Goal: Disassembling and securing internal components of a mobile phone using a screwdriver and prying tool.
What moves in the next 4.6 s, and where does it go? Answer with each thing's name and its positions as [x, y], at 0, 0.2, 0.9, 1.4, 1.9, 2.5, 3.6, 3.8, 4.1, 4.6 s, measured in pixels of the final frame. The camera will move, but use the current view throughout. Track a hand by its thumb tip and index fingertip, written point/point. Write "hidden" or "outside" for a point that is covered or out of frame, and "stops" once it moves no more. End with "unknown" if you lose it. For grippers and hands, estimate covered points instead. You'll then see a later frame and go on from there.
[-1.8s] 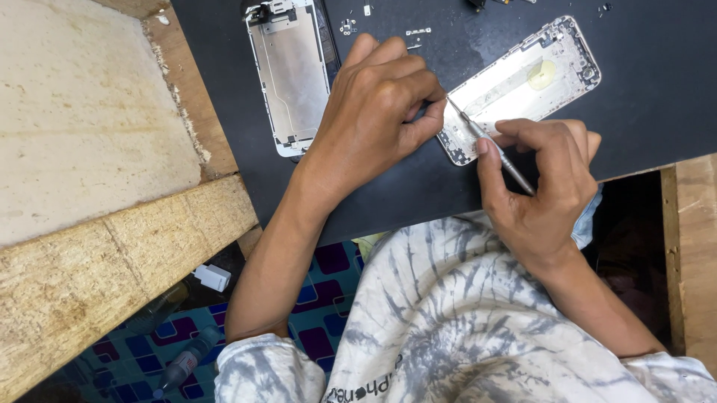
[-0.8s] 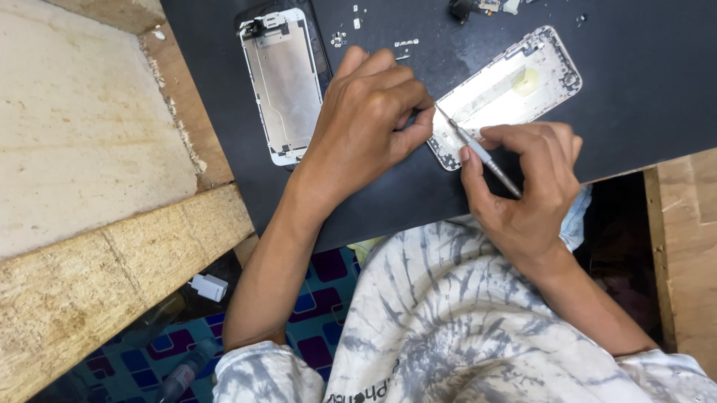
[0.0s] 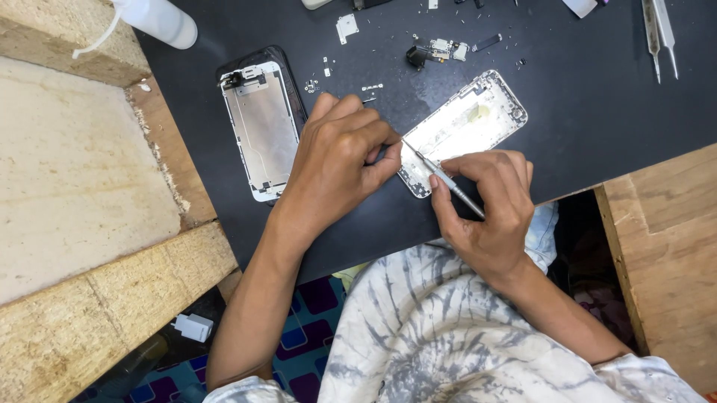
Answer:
silver phone back housing: [460, 133] [459, 134] [458, 137] [459, 137] [459, 137] [444, 142] [448, 143] [448, 143] [441, 153] [419, 169]
silver screwdriver with red cap: [445, 179] [444, 180] [445, 182] [447, 181] [446, 181] [612, 189] [563, 112] [566, 110] [550, 109] [483, 88]
left hand: [393, 150]/[392, 152] [395, 148]/[390, 153] [391, 148]/[388, 156] [390, 147]/[389, 154] [391, 145]/[389, 154] [398, 139]/[399, 126] [397, 131]/[396, 129] [398, 131]/[395, 131] [394, 150]/[386, 143] [366, 176]/[365, 186]
right hand: [437, 178]/[446, 169] [436, 177]/[448, 170] [438, 179]/[448, 173] [440, 179]/[451, 173] [439, 178]/[448, 174] [618, 191]/[654, 191] [521, 120]/[531, 105] [523, 116]/[534, 105] [515, 116]/[521, 103] [478, 104]/[464, 87]

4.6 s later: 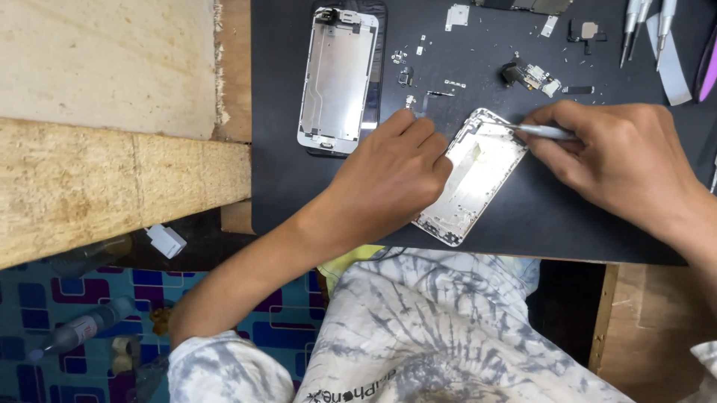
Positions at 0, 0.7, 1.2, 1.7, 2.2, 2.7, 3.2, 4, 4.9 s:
silver phone back housing: [469, 177] [468, 196] [470, 198] [467, 196] [466, 185] [468, 182] [459, 174] [459, 168] [460, 169]
silver screwdriver with red cap: [551, 132] [501, 123] [462, 131] [539, 138] [541, 193] [544, 181] [539, 176] [561, 120] [477, 70]
left hand: [427, 161]/[421, 170] [433, 230]/[433, 219] [446, 227]/[453, 226] [467, 227]/[462, 228] [474, 215]/[467, 218] [442, 215]/[437, 198] [425, 209]/[415, 185] [447, 203]/[429, 143] [446, 203]/[425, 150]
right hand: [540, 144]/[535, 125] [515, 130]/[489, 118] [484, 131]/[461, 123] [519, 146]/[505, 127] [508, 228]/[518, 153] [518, 221]/[517, 144] [512, 210]/[505, 137] [530, 130]/[526, 113] [481, 79]/[477, 64]

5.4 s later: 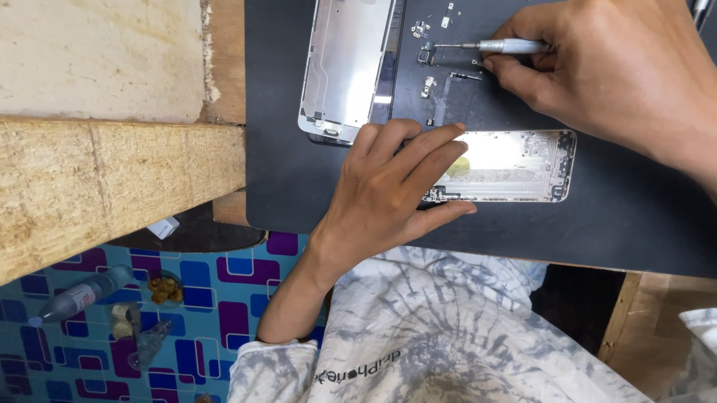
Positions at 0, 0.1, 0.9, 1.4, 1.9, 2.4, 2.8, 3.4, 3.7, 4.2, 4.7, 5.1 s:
silver screwdriver with red cap: [515, 46] [513, 47] [509, 48] [512, 52] [502, 56] [580, 49] [568, 173] [609, 189] [594, 202] [604, 161] [576, 136] [569, 137]
left hand: [477, 201]/[460, 143] [477, 202]/[461, 142] [481, 199]/[455, 143] [483, 208]/[459, 130] [484, 205]/[461, 130] [487, 202]/[462, 133] [505, 166]/[508, 156] [511, 169]/[511, 166] [518, 180]/[522, 180] [522, 162]/[515, 151] [480, 118]/[498, 110] [471, 111]/[491, 105]
right hand: [517, 59]/[519, 47] [515, 62]/[514, 48] [509, 68]/[521, 57] [513, 71]/[527, 62] [506, 77]/[522, 55] [557, 53]/[549, 33] [522, 153]/[549, 136] [558, 164]/[573, 147] [561, 166]/[563, 165] [568, 166]/[579, 148] [545, 141]/[557, 130] [539, 136]/[552, 125]

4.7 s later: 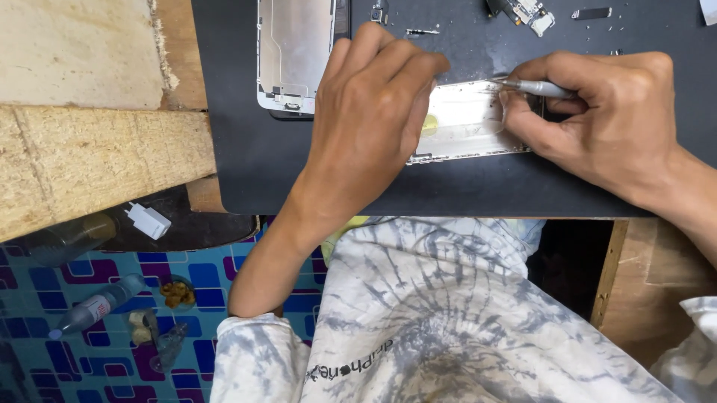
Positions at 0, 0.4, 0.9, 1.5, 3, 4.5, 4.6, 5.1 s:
silver phone back housing: [465, 122] [463, 122] [469, 122] [478, 120] [450, 115] [453, 100] stops
silver screwdriver with red cap: [542, 88] [536, 91] [535, 91] [565, 80] [485, 64] [602, 35] [634, 22] outside
left hand: [430, 76]/[444, 64] [419, 69]/[434, 58] [477, 78]/[475, 71] [480, 75]/[478, 71] [436, 69]/[429, 55] [431, 66]/[433, 63] stops
right hand: [513, 98]/[522, 84] [506, 94]/[518, 80] [508, 91]/[520, 78] [527, 77]/[538, 66] [476, 78]/[463, 52] [574, 34]/[617, 6] [581, 30]/[610, 2] outside

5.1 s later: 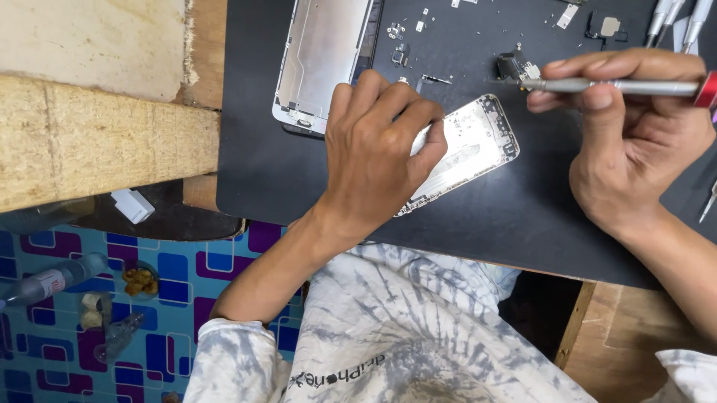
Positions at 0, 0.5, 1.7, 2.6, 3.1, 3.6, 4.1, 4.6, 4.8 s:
silver phone back housing: [453, 152] [457, 153] [458, 151] [456, 151] [456, 152] [471, 150] [490, 146] stops
silver screwdriver with red cap: [614, 86] [589, 74] [581, 47] [579, 51] [602, 66] [604, 150] [539, 168] [529, 164] [525, 164]
left hand: [436, 113]/[435, 117] [438, 118]/[441, 117] [439, 113]/[440, 94] [438, 114]/[439, 92] [441, 118]/[440, 100] [449, 117]/[452, 104] [467, 110]/[471, 105] [463, 112]/[469, 108] [463, 113]/[468, 108]
right hand: [591, 87]/[611, 61] [542, 70]/[673, 46] [557, 46]/outside [550, 53]/[670, 8] [574, 62]/[610, 36] [591, 151]/[643, 152] [528, 168]/[546, 169] [517, 168]/[530, 167] [515, 171]/[528, 170]

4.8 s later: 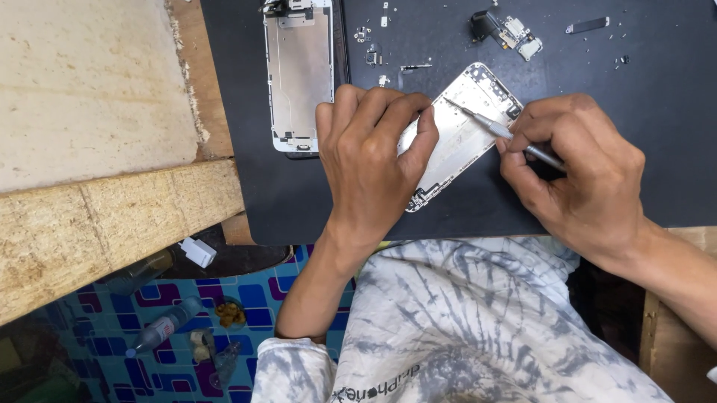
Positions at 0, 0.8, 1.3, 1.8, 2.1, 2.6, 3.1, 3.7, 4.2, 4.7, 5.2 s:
silver screwdriver with red cap: [515, 139] [511, 144] [511, 141] [506, 138] [507, 140] [508, 139] [509, 142] [508, 138] [510, 138] [524, 94] [516, 90]
right hand: [508, 148]/[518, 145] [504, 150]/[508, 143] [494, 135]/[504, 129] [494, 136]/[507, 126] [491, 135]/[508, 120] [486, 131]/[507, 119] [485, 130]/[509, 117] [485, 126]/[506, 132] [487, 126]/[501, 116] [502, 90]/[508, 80] [494, 86]/[506, 77]

